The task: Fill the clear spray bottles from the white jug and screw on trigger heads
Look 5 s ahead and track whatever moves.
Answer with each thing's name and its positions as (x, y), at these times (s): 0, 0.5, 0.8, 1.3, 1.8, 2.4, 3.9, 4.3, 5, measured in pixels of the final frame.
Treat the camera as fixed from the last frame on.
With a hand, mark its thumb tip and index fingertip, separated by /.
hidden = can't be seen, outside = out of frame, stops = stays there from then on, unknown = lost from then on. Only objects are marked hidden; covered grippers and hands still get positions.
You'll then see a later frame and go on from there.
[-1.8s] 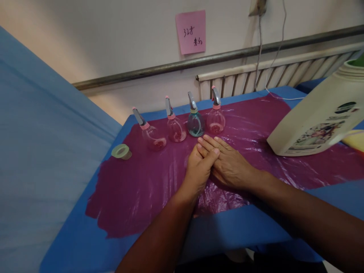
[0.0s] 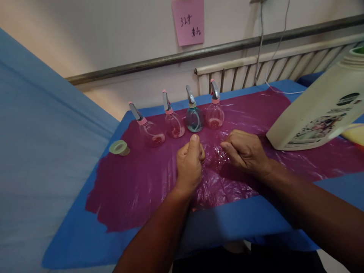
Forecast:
clear pink spray bottle: (214, 116) (214, 116) (214, 116) (214, 116) (214, 116) (214, 116) (216, 153) stops
grey and pink trigger head: (215, 90) (215, 90) (215, 90) (215, 90) (215, 90) (215, 90) (219, 124) (217, 127) (216, 128)
left hand: (196, 132)/(194, 160) (216, 141)/(209, 169) (220, 142)/(209, 167) (218, 141)/(212, 165) (214, 141)/(216, 158) (216, 151)/(207, 130) (151, 130)/(195, 116) (160, 128)/(192, 122) (148, 130)/(189, 114)
right hand: (220, 145)/(231, 156) (214, 161)/(223, 168) (213, 161)/(222, 167) (214, 158)/(221, 165) (216, 148)/(221, 159) (218, 104)/(226, 91) (216, 139)/(219, 123) (212, 145)/(215, 127) (216, 152)/(223, 120)

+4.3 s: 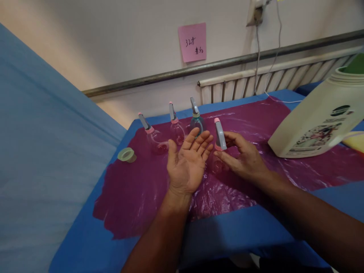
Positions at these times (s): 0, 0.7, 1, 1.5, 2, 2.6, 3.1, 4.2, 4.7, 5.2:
clear pink spray bottle: (220, 162) (221, 160) (221, 160) (221, 160) (221, 160) (218, 156) (216, 153) (220, 158) stops
grey and pink trigger head: (221, 135) (221, 136) (221, 136) (221, 136) (221, 136) (220, 135) (215, 130) stops
left hand: (169, 136)/(198, 130) (158, 138)/(194, 123) (164, 140)/(199, 123) (168, 146)/(205, 124) (184, 147)/(207, 127) (224, 158)/(221, 143) (222, 154)/(212, 137) (198, 138)/(205, 170) (201, 139)/(207, 172) (194, 140)/(206, 167)
right hand: (217, 152)/(219, 135) (220, 159)/(227, 129) (205, 216)/(198, 195) (197, 222)/(195, 191) (209, 201)/(210, 194) (225, 148)/(224, 140) (225, 144)/(226, 138) (240, 128)/(244, 156) (236, 131)/(242, 159) (238, 131)/(240, 151)

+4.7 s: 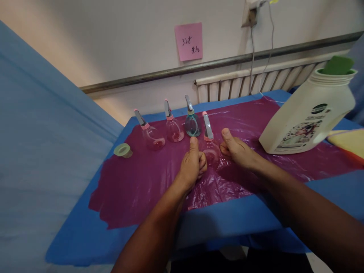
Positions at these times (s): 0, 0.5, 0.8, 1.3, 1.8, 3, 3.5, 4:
grey and pink trigger head: (208, 127) (208, 127) (208, 126) (206, 132) (209, 134) (211, 134) (184, 157) (151, 186)
left hand: (193, 135)/(198, 167) (186, 136)/(197, 162) (211, 151)/(203, 135) (218, 151)/(210, 137) (215, 152)/(210, 136) (215, 152)/(211, 139) (219, 153)/(209, 136) unknown
right hand: (225, 127)/(231, 155) (227, 128)/(229, 147) (209, 138)/(215, 128) (208, 139)/(212, 117) (208, 141)/(214, 117) (207, 141)/(211, 126) unknown

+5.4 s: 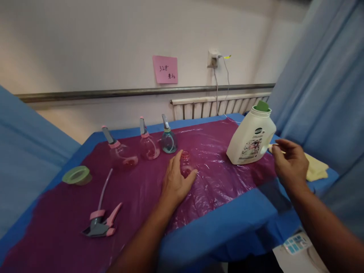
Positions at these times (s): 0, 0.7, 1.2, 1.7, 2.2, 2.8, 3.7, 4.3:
clear pink spray bottle: (187, 166) (187, 166) (189, 168) (194, 168) (188, 165) (191, 165) (193, 166) (194, 166)
white jug with green spout: (252, 138) (254, 140) (256, 141) (265, 144) (248, 143) (244, 144) (246, 140) (247, 138)
left hand: (192, 170)/(182, 151) (194, 172)/(177, 154) (195, 173)/(182, 157) (199, 174)/(185, 152) (193, 169)/(181, 152) (196, 172)/(185, 154) (198, 174)/(188, 153) (199, 175)/(190, 153)

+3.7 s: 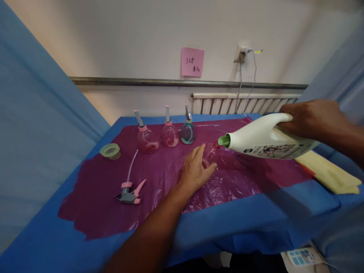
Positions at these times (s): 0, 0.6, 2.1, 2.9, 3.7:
right hand: (276, 123)/(285, 122) (279, 121)/(289, 119) (280, 119)/(289, 117) (281, 118)/(289, 116) (286, 116)/(289, 115)

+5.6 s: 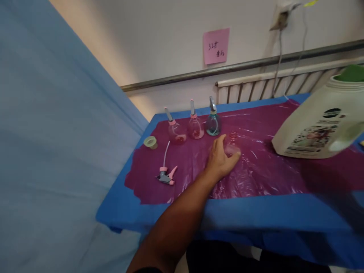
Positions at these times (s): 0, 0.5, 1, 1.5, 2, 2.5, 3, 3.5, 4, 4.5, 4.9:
grey and pink trigger head: (165, 177) (165, 177) (165, 182) (236, 95) (248, 112) (240, 125) (240, 125) (238, 129) (233, 129) stops

